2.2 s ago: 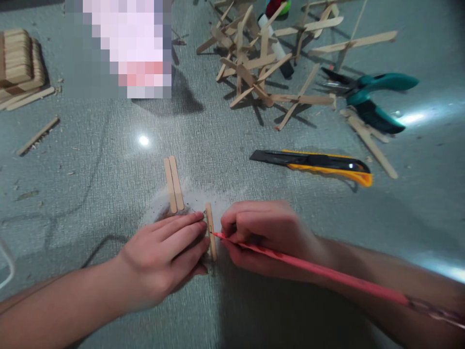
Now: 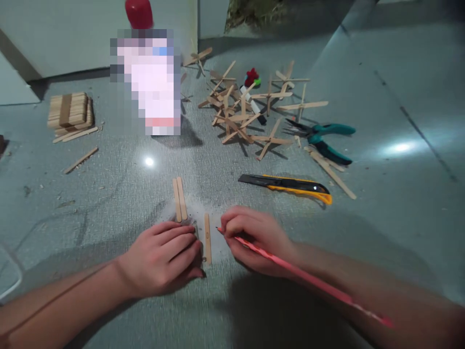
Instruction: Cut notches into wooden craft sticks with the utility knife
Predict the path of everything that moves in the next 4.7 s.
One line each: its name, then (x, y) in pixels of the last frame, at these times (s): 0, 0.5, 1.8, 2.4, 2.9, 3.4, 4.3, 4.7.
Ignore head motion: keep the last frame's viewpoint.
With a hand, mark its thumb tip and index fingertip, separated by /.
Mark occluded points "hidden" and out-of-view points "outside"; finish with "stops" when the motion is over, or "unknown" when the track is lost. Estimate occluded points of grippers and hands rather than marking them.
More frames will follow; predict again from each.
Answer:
red pencil: (298, 272) (249, 245) (216, 188) stops
yellow and black utility knife: (286, 186) (286, 186) (272, 203) (265, 218) (275, 234) (275, 236) (275, 238) (283, 243)
wooden craft stick with pencil marks: (208, 238) (208, 238) (209, 228) stops
left hand: (206, 272)/(202, 247) (193, 255)/(208, 236) (194, 251)/(206, 229) (193, 257)/(204, 232) (196, 257)/(203, 229) (195, 259)/(201, 229) (196, 255)/(203, 226) (195, 254)/(203, 224)
right hand: (228, 236)/(231, 245) (227, 219)/(223, 213) (270, 200)/(275, 189) (255, 222)/(243, 201) (244, 228)/(238, 218) unknown

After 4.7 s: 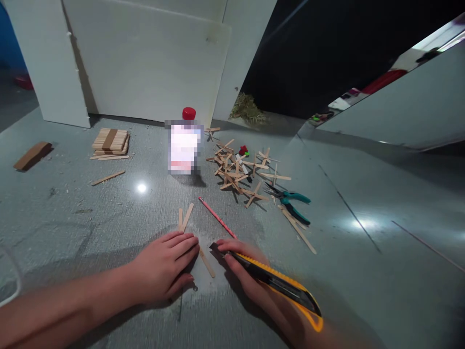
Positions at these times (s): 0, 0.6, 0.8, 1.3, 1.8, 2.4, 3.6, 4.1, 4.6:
yellow and black utility knife: (267, 278) (260, 293) (259, 293) (257, 293) (257, 294) (253, 297) (244, 305) stops
left hand: (192, 279)/(202, 251) (198, 290)/(203, 251) (198, 291)/(203, 252) (199, 292)/(203, 251) (199, 292)/(203, 252) (199, 292)/(204, 252) (205, 295)/(202, 259) (205, 292)/(201, 260) (204, 291)/(201, 260)
right hand: (226, 254)/(220, 252) (219, 264)/(211, 263) (217, 265)/(210, 265) (216, 263)/(210, 263) (215, 262)/(210, 263) (213, 261)/(210, 266) (213, 272)/(213, 278) (213, 273)/(214, 279) (214, 270)/(217, 281)

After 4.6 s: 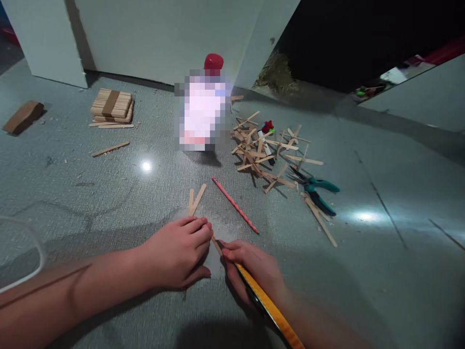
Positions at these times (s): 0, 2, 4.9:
yellow and black utility knife: (262, 297) (271, 306) (249, 302)
right hand: (225, 255)/(228, 266) (226, 259)/(221, 263) (221, 260)/(218, 270)

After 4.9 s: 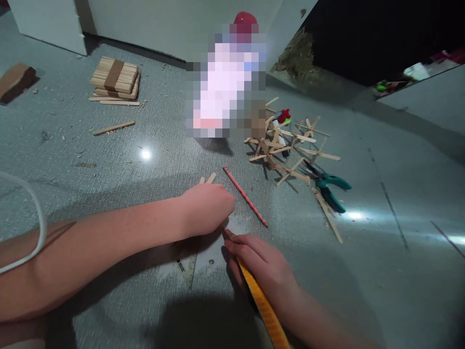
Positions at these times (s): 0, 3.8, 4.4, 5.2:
yellow and black utility knife: (258, 294) hidden (290, 291) (287, 291)

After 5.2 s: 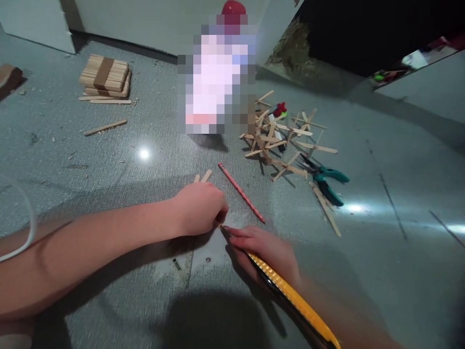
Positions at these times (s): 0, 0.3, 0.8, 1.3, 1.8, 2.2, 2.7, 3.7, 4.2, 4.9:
yellow and black utility knife: (282, 287) (281, 285) (271, 292) (269, 292) (270, 291) (274, 291) (282, 285) (299, 273) (290, 274) (284, 275)
left hand: (210, 218)/(215, 226) (210, 217)/(216, 226) (209, 217)/(215, 225) (209, 217)/(215, 225) (208, 216)/(215, 225) (210, 216)/(216, 224) (209, 215)/(216, 225) (214, 231)/(212, 229) (213, 240)/(221, 231) (210, 242)/(214, 236)
right hand: (234, 244)/(227, 245) (235, 245)/(225, 247) (233, 251)/(221, 247) (233, 250)/(224, 252) (236, 250)/(229, 255) (234, 247)/(229, 252) unknown

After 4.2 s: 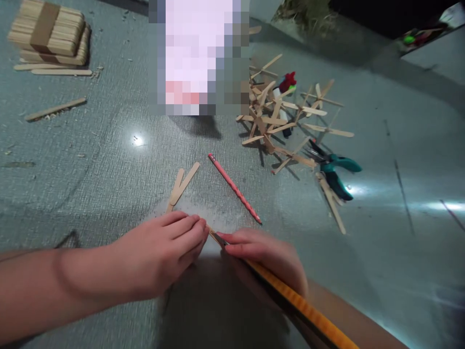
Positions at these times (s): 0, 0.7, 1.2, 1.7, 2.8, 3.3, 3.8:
yellow and black utility knife: (287, 295) (280, 301) (285, 305) (285, 301) (297, 297) (295, 306) (292, 302)
left hand: (198, 251)/(208, 237) (194, 252)/(200, 242) (198, 253)/(208, 234) (200, 250)/(209, 233) (205, 255)/(203, 242) (206, 253)/(204, 240) (205, 250)/(201, 245)
right hand: (228, 256)/(221, 255) (228, 259)/(218, 256) (228, 258)/(221, 264) (231, 261)/(224, 265) (229, 251)/(225, 258) (228, 253)/(220, 259) (229, 253)/(220, 259)

